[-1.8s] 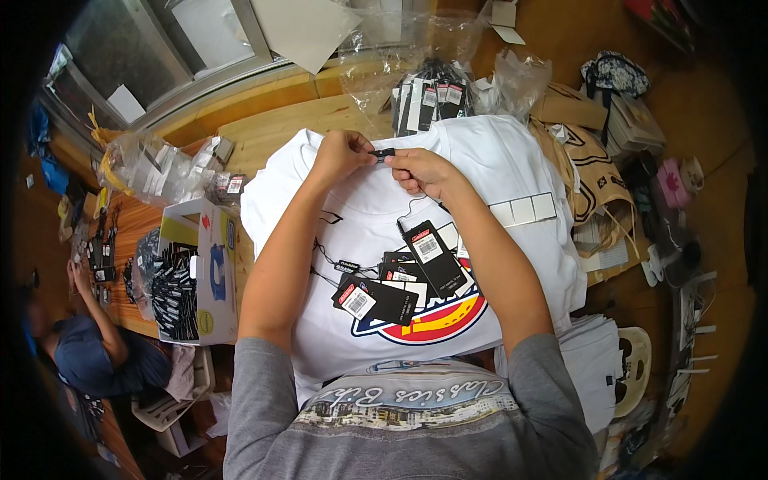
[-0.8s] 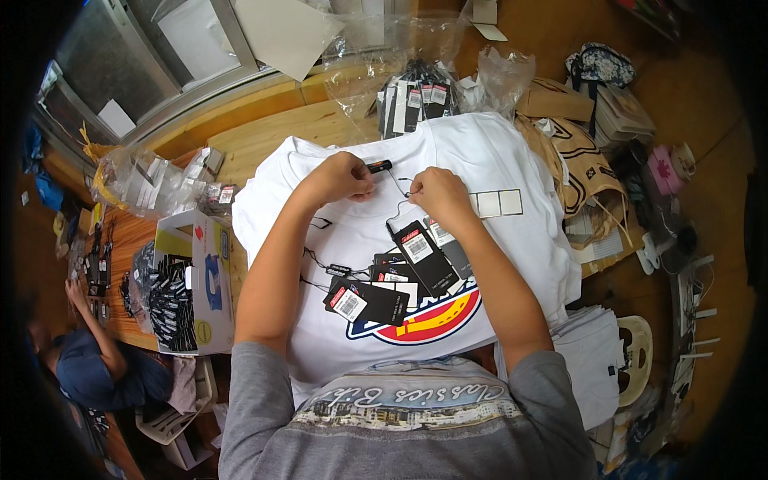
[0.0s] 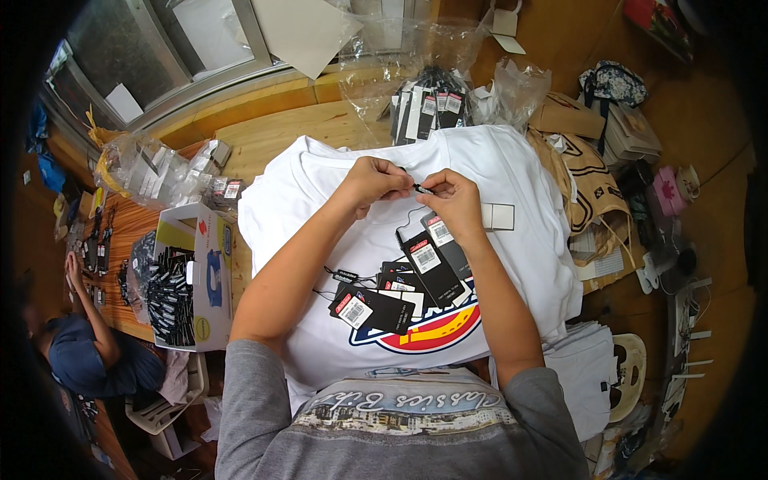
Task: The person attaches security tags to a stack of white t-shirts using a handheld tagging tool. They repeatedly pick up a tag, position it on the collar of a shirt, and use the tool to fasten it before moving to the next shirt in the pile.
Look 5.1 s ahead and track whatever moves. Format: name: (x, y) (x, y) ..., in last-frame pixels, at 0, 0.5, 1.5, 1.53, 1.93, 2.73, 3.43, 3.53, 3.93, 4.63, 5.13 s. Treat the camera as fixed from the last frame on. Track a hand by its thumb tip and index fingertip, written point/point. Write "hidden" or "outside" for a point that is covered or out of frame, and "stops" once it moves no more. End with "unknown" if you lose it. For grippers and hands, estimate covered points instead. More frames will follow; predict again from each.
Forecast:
black hang tag with barcode: (432, 268) (432, 268) (431, 266) (430, 268) (411, 263) (423, 272) (435, 281) (437, 282) (431, 282) (458, 251) (557, 154)
left hand: (409, 181)/(407, 182) (412, 183)/(408, 185) (333, 296)/(354, 251) (326, 306)/(348, 260) (335, 280)/(339, 269) (348, 254)/(334, 255) (318, 236)/(317, 230) (315, 226)/(316, 221) (307, 196)/(293, 195) (342, 199)/(338, 199) (319, 212)/(342, 193)
right hand: (419, 198)/(425, 187) (415, 196)/(423, 189) (437, 255)/(436, 235) (434, 261)/(435, 240) (400, 261)/(412, 242) (369, 231)/(376, 231) (395, 205)/(396, 204) (388, 196)/(390, 198) (363, 188)/(365, 183) (488, 113)/(478, 101) (651, 54)/(637, 30)

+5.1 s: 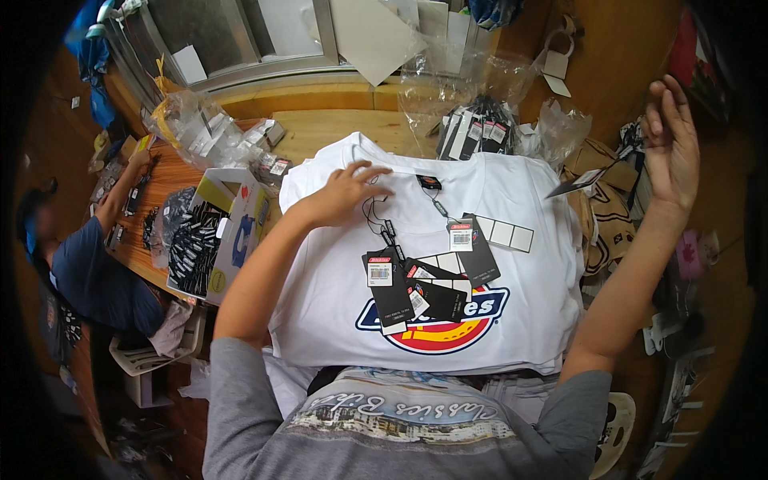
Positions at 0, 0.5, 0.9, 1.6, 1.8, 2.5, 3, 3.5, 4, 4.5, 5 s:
white Dickies t-shirt: (426, 274) (426, 274) (426, 274) (426, 274) (426, 274) (426, 274) (427, 263) (423, 258) (408, 302) stops
black hang tag with barcode: (576, 184) (600, 214) hidden hidden hidden hidden hidden hidden hidden (486, 184) (515, 156)
bunch of black hang tags: (402, 289) (399, 287) (348, 221) (319, 101) (344, 97) (344, 129) stops
left hand: (356, 203)/(380, 190) (343, 193)/(350, 197) (266, 145)/(263, 154) (309, 58)/(315, 64) (321, 60)/(327, 66) (309, 143)/(304, 137) (289, 182)/(291, 162) (280, 158)/(276, 155) (279, 200)/(280, 204) (416, 196)/(421, 184) (413, 184)/(412, 180)
right hand: (668, 98)/(659, 76) (658, 135)/(653, 131) (678, 149)/(675, 151) (645, 150)/(641, 151) (634, 157)/(631, 158) (641, 179)/(639, 177) (540, 171)/(546, 168) (563, 156)/(566, 154) (629, 207)/(622, 205) (471, 148)/(466, 148) (571, 81)/(570, 79)

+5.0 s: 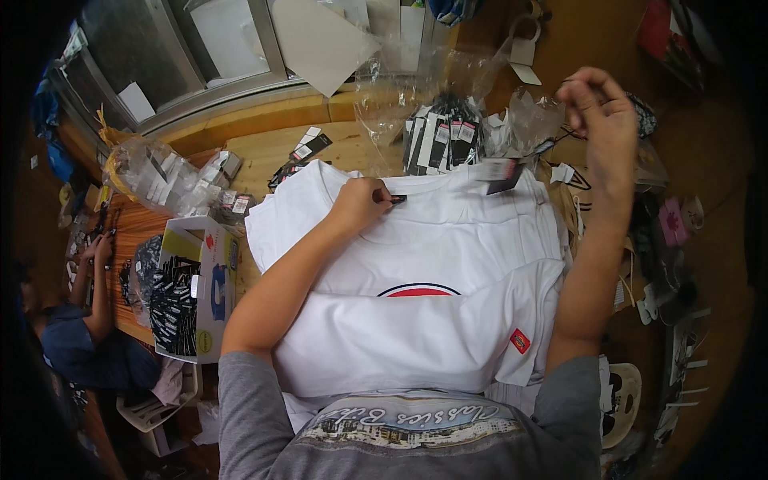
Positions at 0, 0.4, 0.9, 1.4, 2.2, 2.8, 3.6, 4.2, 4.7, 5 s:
white Dickies t-shirt: (410, 258) (407, 255) (404, 255) (403, 254) (402, 255) (398, 256) (398, 254) (396, 256) stops
black hang tag with barcode: (499, 175) (500, 194) (501, 210) (489, 211) (472, 223) (484, 209) (490, 204) (485, 219) (466, 269) (461, 270)
left hand: (386, 205)/(384, 200) (384, 200)/(380, 197) (381, 195)/(377, 193) (380, 195)/(376, 192) (383, 193)/(378, 192) (386, 193)/(383, 192) (376, 192)/(376, 195) (362, 199)/(365, 190) (376, 201)/(374, 196) (380, 195)/(373, 198)
right hand: (560, 85)/(557, 82) (417, 180)/(419, 176) (412, 176)/(414, 173) (407, 182)/(409, 180) (397, 193)/(404, 191) (385, 205)/(383, 206) (394, 194)/(397, 203) (386, 214)/(390, 199) (394, 199)/(388, 202) (394, 199)/(389, 204)

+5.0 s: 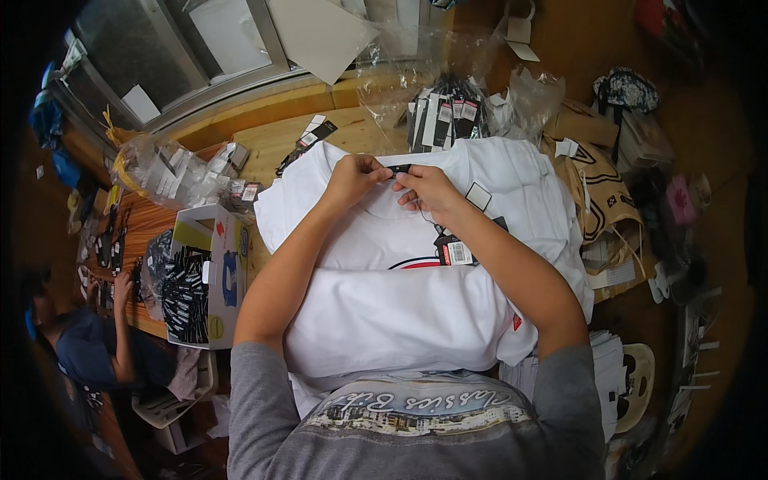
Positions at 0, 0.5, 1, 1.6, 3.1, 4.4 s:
black hang tag with barcode: (470, 245) (474, 249) (477, 214) (478, 220) (479, 219) (469, 233)
left hand: (386, 174)/(380, 177) (369, 157)/(365, 161) (361, 148)/(360, 149) (397, 183)/(401, 177) (404, 194)/(401, 192) (404, 208)/(399, 205)
right hand: (400, 177)/(395, 182) (444, 226)/(435, 206) (439, 186)/(443, 180) (424, 194)/(422, 189) (421, 197)/(418, 191) (414, 210)/(410, 205)

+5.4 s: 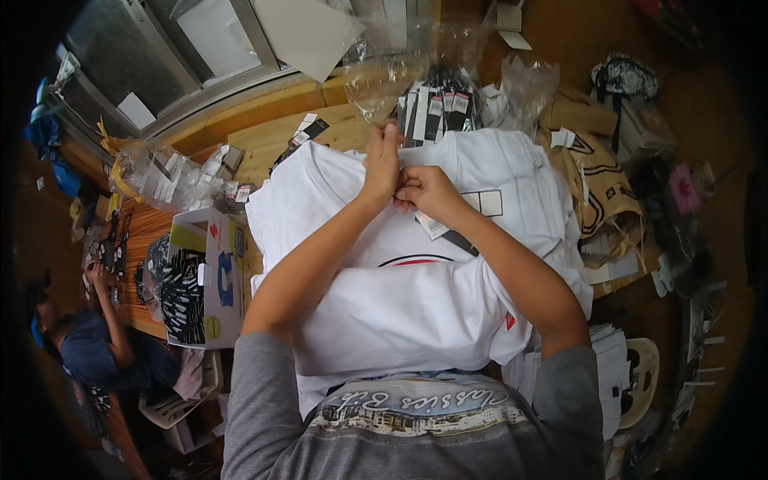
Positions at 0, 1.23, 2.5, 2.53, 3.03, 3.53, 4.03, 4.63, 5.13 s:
black hang tag with barcode: (446, 230) (427, 231) (429, 238) (428, 236) (424, 230) (415, 205) (407, 151) (403, 187) (400, 197)
left hand: (387, 123)/(390, 127) (393, 193)/(389, 186) (394, 206)/(393, 200) (394, 204)/(393, 199) (398, 188)/(396, 189) (381, 152)/(385, 157) (361, 180)/(348, 156) (340, 99)/(370, 97) (349, 103)/(378, 100)
right hand: (399, 189)/(394, 188) (408, 180)/(404, 182) (408, 195)/(406, 198) (408, 194)/(406, 197) (402, 183)/(398, 170) (395, 159)/(393, 148) (377, 106)/(375, 105) (382, 159)/(383, 153) (385, 175)/(383, 171)

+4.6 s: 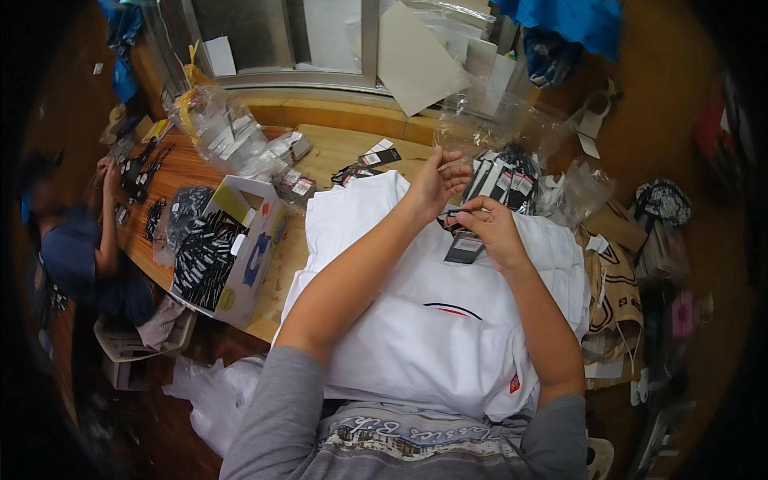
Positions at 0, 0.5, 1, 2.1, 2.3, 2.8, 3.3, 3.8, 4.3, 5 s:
black hang tag with barcode: (466, 245) (459, 252) (454, 248) (516, 286) (507, 286) (490, 283) (511, 288) stops
black oblong case: hidden hidden hidden hidden hidden hidden (670, 295) (677, 296) (686, 298) (441, 201)
left hand: (437, 146)/(460, 154) (447, 153)/(468, 160) (450, 150)/(469, 152) (323, 152)/(328, 153) (351, 134)/(349, 134) (357, 163)/(352, 160) (331, 138)/(331, 123) (392, 162)/(388, 155) (480, 171)/(479, 152) (455, 192)/(456, 185)
right hand: (460, 215)/(461, 209) (457, 229)/(455, 225) (454, 233)/(452, 230) (472, 274)/(471, 276) (461, 280)/(459, 279) (446, 280)/(446, 281) (661, 303)/(660, 300) (631, 340)/(634, 342) (694, 330)/(696, 313) (461, 266)/(467, 263)

